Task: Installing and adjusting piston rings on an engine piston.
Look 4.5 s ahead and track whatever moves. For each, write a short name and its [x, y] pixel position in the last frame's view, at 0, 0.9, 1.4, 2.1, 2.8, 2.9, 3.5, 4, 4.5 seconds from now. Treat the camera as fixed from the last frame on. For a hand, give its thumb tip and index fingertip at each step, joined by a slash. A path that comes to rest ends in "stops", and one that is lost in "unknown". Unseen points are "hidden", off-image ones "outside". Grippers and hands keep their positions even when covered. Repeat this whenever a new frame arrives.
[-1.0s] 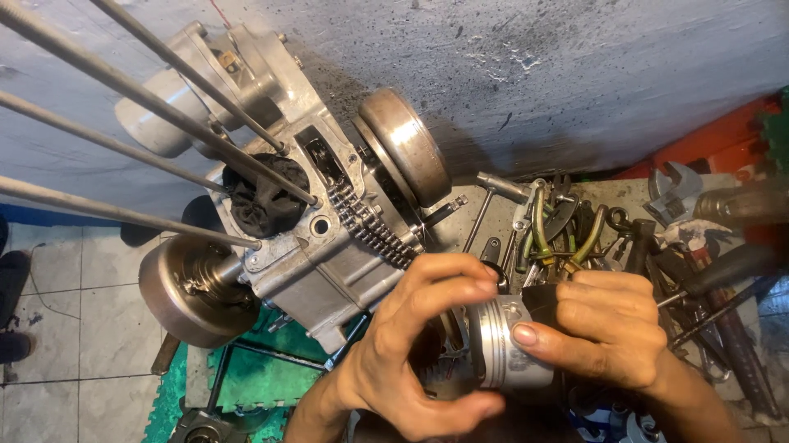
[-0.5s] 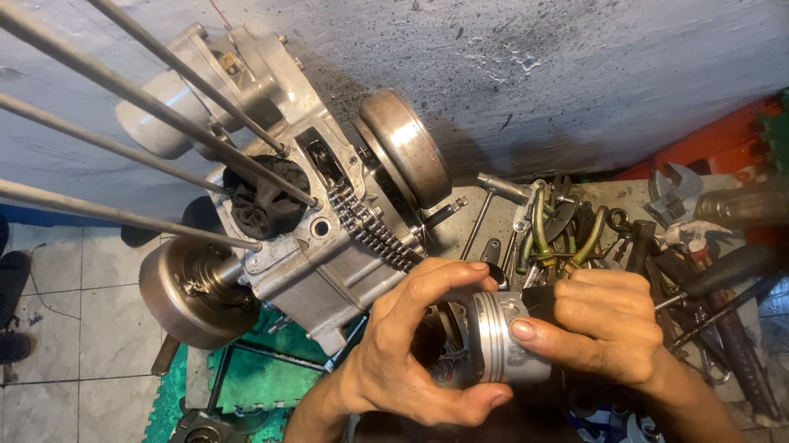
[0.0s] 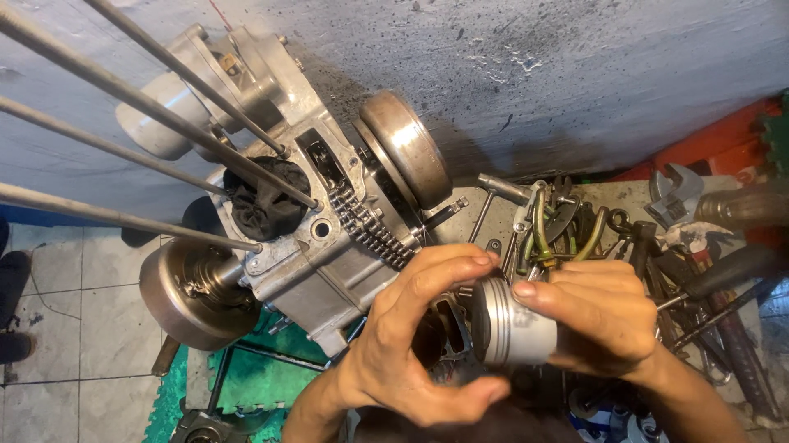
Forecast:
silver engine piston with rings: [514, 322] [508, 334] [507, 331] [508, 338] [512, 345] [513, 347] [515, 349] [517, 352] [518, 359]
left hand: [497, 379]/[475, 269] [495, 385]/[485, 286] [491, 380]/[481, 283] [490, 389]/[476, 281] [487, 382]/[493, 316] [490, 391]/[494, 315] [497, 399]/[489, 300] [492, 386]/[490, 319] [479, 382]/[496, 357]
right hand: [526, 343]/[528, 283] [532, 321]/[521, 315] [531, 314]/[521, 306] [528, 318]/[513, 349] [527, 318]/[512, 356] [525, 323]/[513, 361] [535, 341]/[518, 370] [539, 342]/[520, 379] [529, 349]/[515, 391]

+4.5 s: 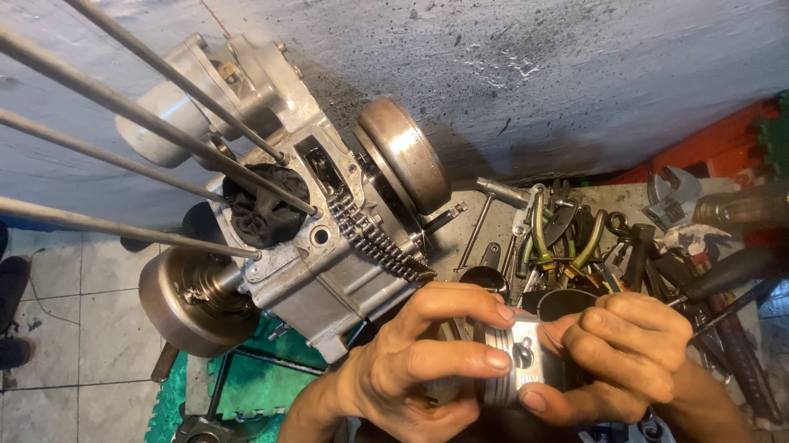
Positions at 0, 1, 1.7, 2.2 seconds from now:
silver engine piston with rings: [518, 362] [493, 315] [483, 325] [480, 324]
left hand: [479, 385]/[495, 360] [515, 344]/[457, 290] [502, 322]/[452, 325] [501, 323]/[452, 326]
right hand: [528, 352]/[514, 394] [529, 283]/[532, 251] [516, 366]/[538, 278] [515, 367]/[535, 283]

